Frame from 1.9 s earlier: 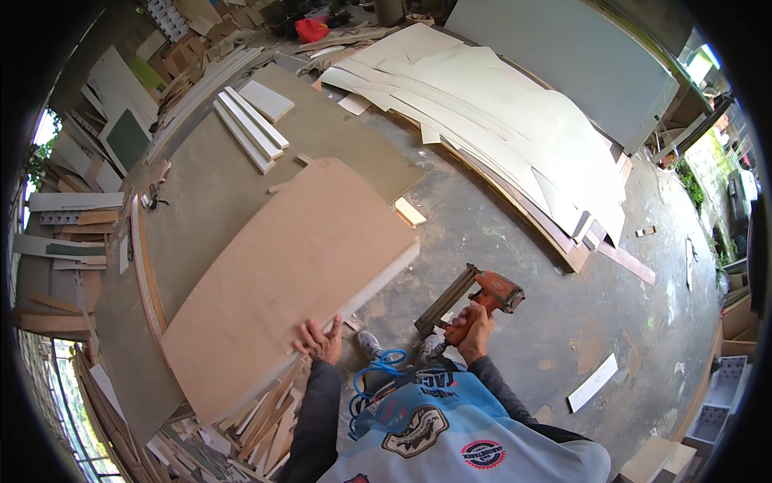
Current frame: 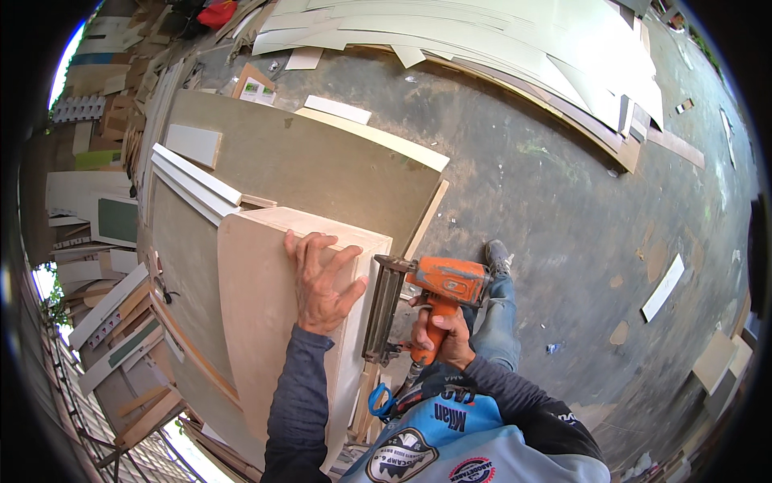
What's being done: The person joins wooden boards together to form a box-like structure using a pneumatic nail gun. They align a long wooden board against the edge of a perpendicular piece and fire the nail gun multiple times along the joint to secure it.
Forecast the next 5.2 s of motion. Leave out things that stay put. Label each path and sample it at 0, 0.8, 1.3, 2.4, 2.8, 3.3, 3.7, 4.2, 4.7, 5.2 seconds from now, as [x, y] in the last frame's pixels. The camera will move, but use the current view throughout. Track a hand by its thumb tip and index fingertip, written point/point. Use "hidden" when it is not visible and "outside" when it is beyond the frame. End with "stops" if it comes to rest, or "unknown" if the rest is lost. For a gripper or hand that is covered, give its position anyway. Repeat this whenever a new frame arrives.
orange pneumatic nail gun: [428, 293] [424, 291] [425, 289] [428, 283] [429, 281] [432, 279] [481, 277] [499, 266] [428, 312] [411, 317]
long plywood box: [289, 308] [291, 315] [293, 314] [292, 317] [291, 317] [290, 319] [280, 331] [292, 343] [295, 352] [300, 347]
left hand: [365, 281]/[355, 254] [365, 276]/[340, 240] [364, 277]/[335, 237] [362, 278]/[335, 242] [363, 278]/[334, 242] [362, 277]/[333, 242] [361, 266]/[336, 234] [351, 346]/[333, 336] [366, 319]/[343, 301] [367, 315]/[345, 295]
right hand: [437, 317]/[414, 302] [430, 317]/[407, 301] [432, 316]/[408, 299] [436, 304]/[412, 293] [436, 300]/[414, 290] [440, 296]/[419, 287] [485, 287]/[469, 281] [502, 262]/[494, 266] [447, 325]/[425, 307] [421, 329]/[414, 320]

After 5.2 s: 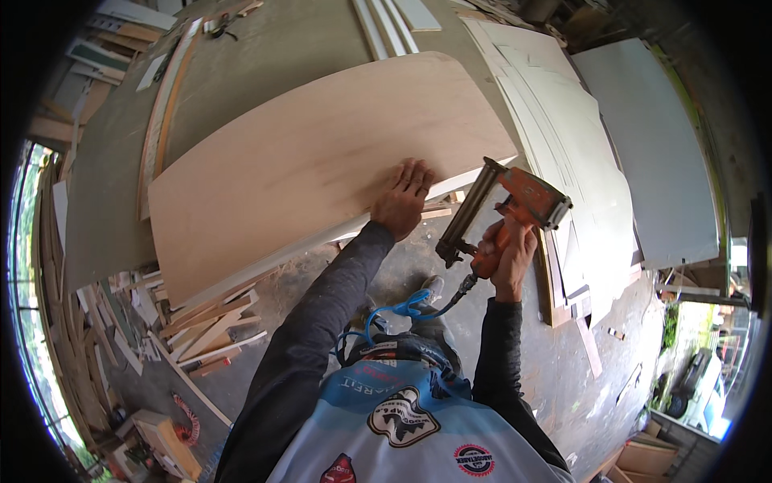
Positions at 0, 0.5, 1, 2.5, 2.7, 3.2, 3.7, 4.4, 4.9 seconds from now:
orange pneumatic nail gun: [509, 206] [491, 208] [506, 227] [509, 204] [508, 204] [503, 207] [500, 207] [486, 212] [486, 212]
long plywood box: [328, 163] [339, 155] [367, 144] [384, 138] [384, 137] [384, 137] [384, 137] [388, 136] hidden
left hand: [413, 199]/[429, 169] [415, 194]/[428, 161] [446, 172]/[459, 144] stops
right hand: [510, 217]/[499, 213] [491, 215]/[483, 219] [509, 236]/[497, 227] [511, 216]/[503, 214] [510, 216]/[502, 214] [505, 219]/[493, 208] [501, 219]/[490, 210] [487, 226]/[475, 217] [486, 226]/[477, 222]

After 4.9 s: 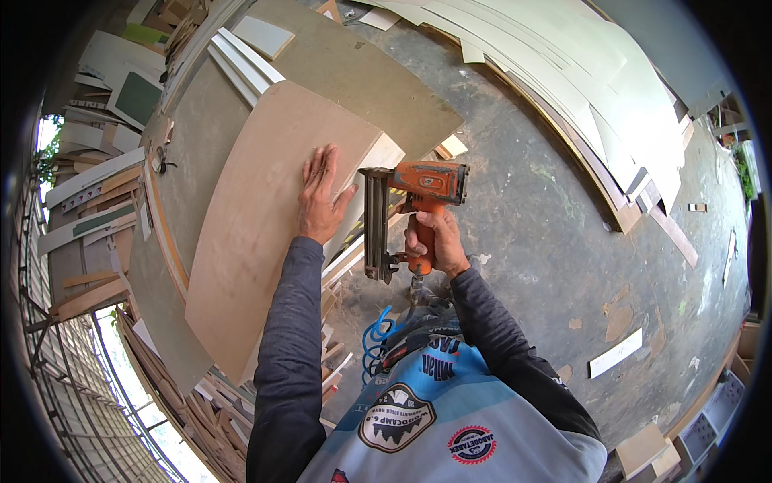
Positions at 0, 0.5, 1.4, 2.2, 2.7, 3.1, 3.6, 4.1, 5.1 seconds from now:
orange pneumatic nail gun: [413, 198] [413, 199] [410, 202] [401, 251] [378, 256] [386, 231] [392, 219] [390, 223] [370, 246]
right hand: [421, 214]/[409, 215] [422, 215]/[407, 206] [420, 218]/[402, 213] [409, 263]/[394, 257] [386, 269]/[370, 260] [396, 242]/[377, 235] [403, 229]/[384, 224] [401, 233]/[382, 228] [380, 259]/[363, 253]

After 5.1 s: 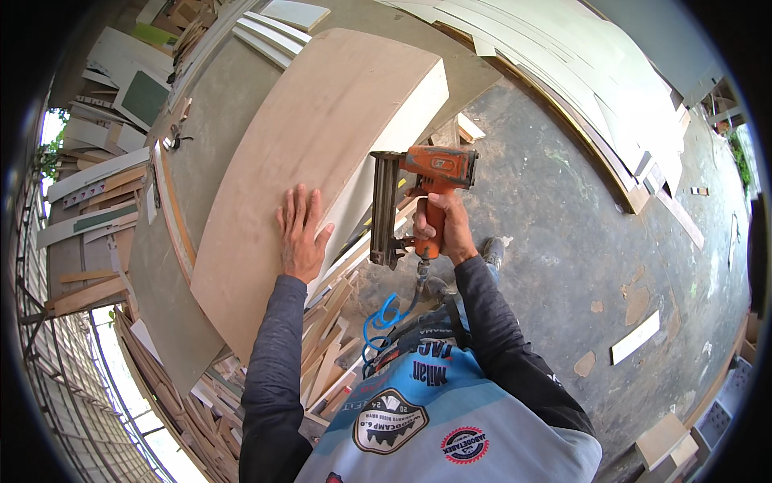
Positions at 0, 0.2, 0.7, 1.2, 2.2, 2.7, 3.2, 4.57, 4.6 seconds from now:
orange pneumatic nail gun: [422, 184] [422, 184] [420, 187] [417, 188] [407, 206] [400, 210] [396, 216] [377, 244] [377, 244]
right hand: [434, 195]/[412, 194] [433, 195]/[411, 194] [431, 200]/[411, 197] [428, 202]/[408, 199] [416, 220]/[397, 218] [411, 224]/[391, 221] [407, 230]/[388, 227] [386, 257]/[373, 256] [386, 257]/[373, 256]

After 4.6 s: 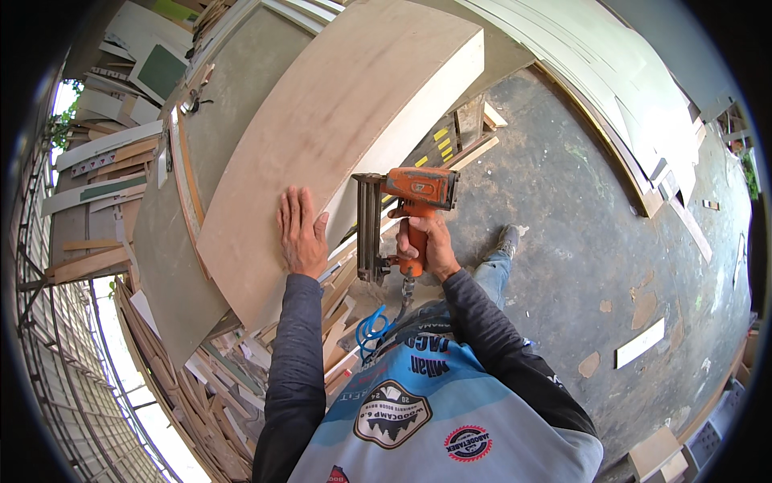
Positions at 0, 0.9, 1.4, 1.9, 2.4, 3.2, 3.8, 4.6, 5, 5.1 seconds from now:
orange pneumatic nail gun: [405, 204] [404, 208] [420, 224] [388, 243] [374, 248] [362, 228] [360, 228] [355, 235] [338, 249] [337, 249]
long plywood box: [326, 127] [327, 127] [323, 135] [306, 158] [293, 161] [300, 158] stops
left hand: [325, 214]/[305, 187] [326, 212]/[306, 187] [319, 225]/[305, 200] [294, 268]/[290, 256] [288, 248]/[286, 235] [280, 244]/[277, 231] stops
right hand: [413, 219]/[400, 217] [412, 223]/[396, 221] [429, 235]/[413, 234] [402, 253]/[383, 249] [382, 260]/[367, 252] [370, 238]/[353, 231] [367, 238]/[351, 231] [362, 248]/[346, 240] [344, 263]/[333, 258] [343, 263]/[332, 258]

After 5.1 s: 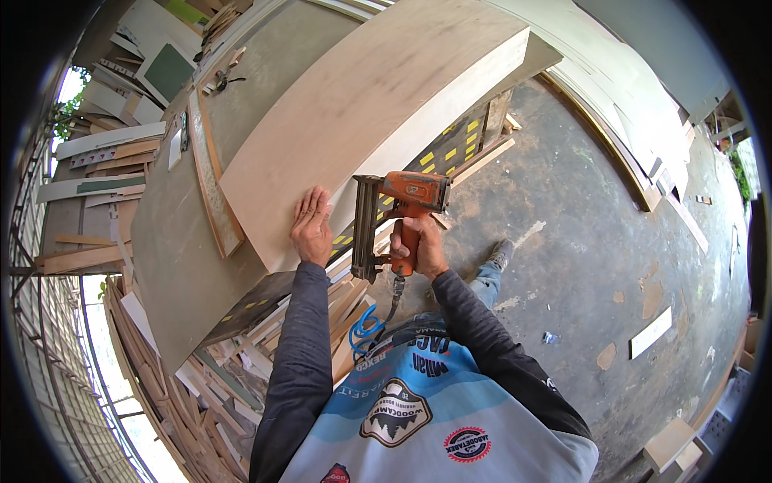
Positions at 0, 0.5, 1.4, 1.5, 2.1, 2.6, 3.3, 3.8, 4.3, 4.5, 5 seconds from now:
orange pneumatic nail gun: [401, 205] [396, 211] [394, 234] [389, 235] [376, 238] [377, 237] [377, 239] [371, 244] [353, 265] [348, 266] [341, 273]
long plywood box: [358, 116] [359, 116] [360, 119] [358, 121] [347, 131] [346, 131] [344, 131] [343, 132] [338, 137] stops
left hand: [326, 207]/[325, 191] [325, 206]/[325, 190] [301, 244]/[295, 229] [291, 256]/[283, 241] [290, 260]/[276, 240] unknown
right hand: [408, 219]/[393, 216] [404, 224]/[386, 219] [403, 249]/[392, 249] [398, 249]/[386, 249] [383, 252]/[370, 244] [384, 252]/[367, 243] [385, 253]/[369, 243] [379, 260]/[364, 252] [360, 280]/[345, 271] [355, 283]/[340, 273] [348, 288]/[334, 279]

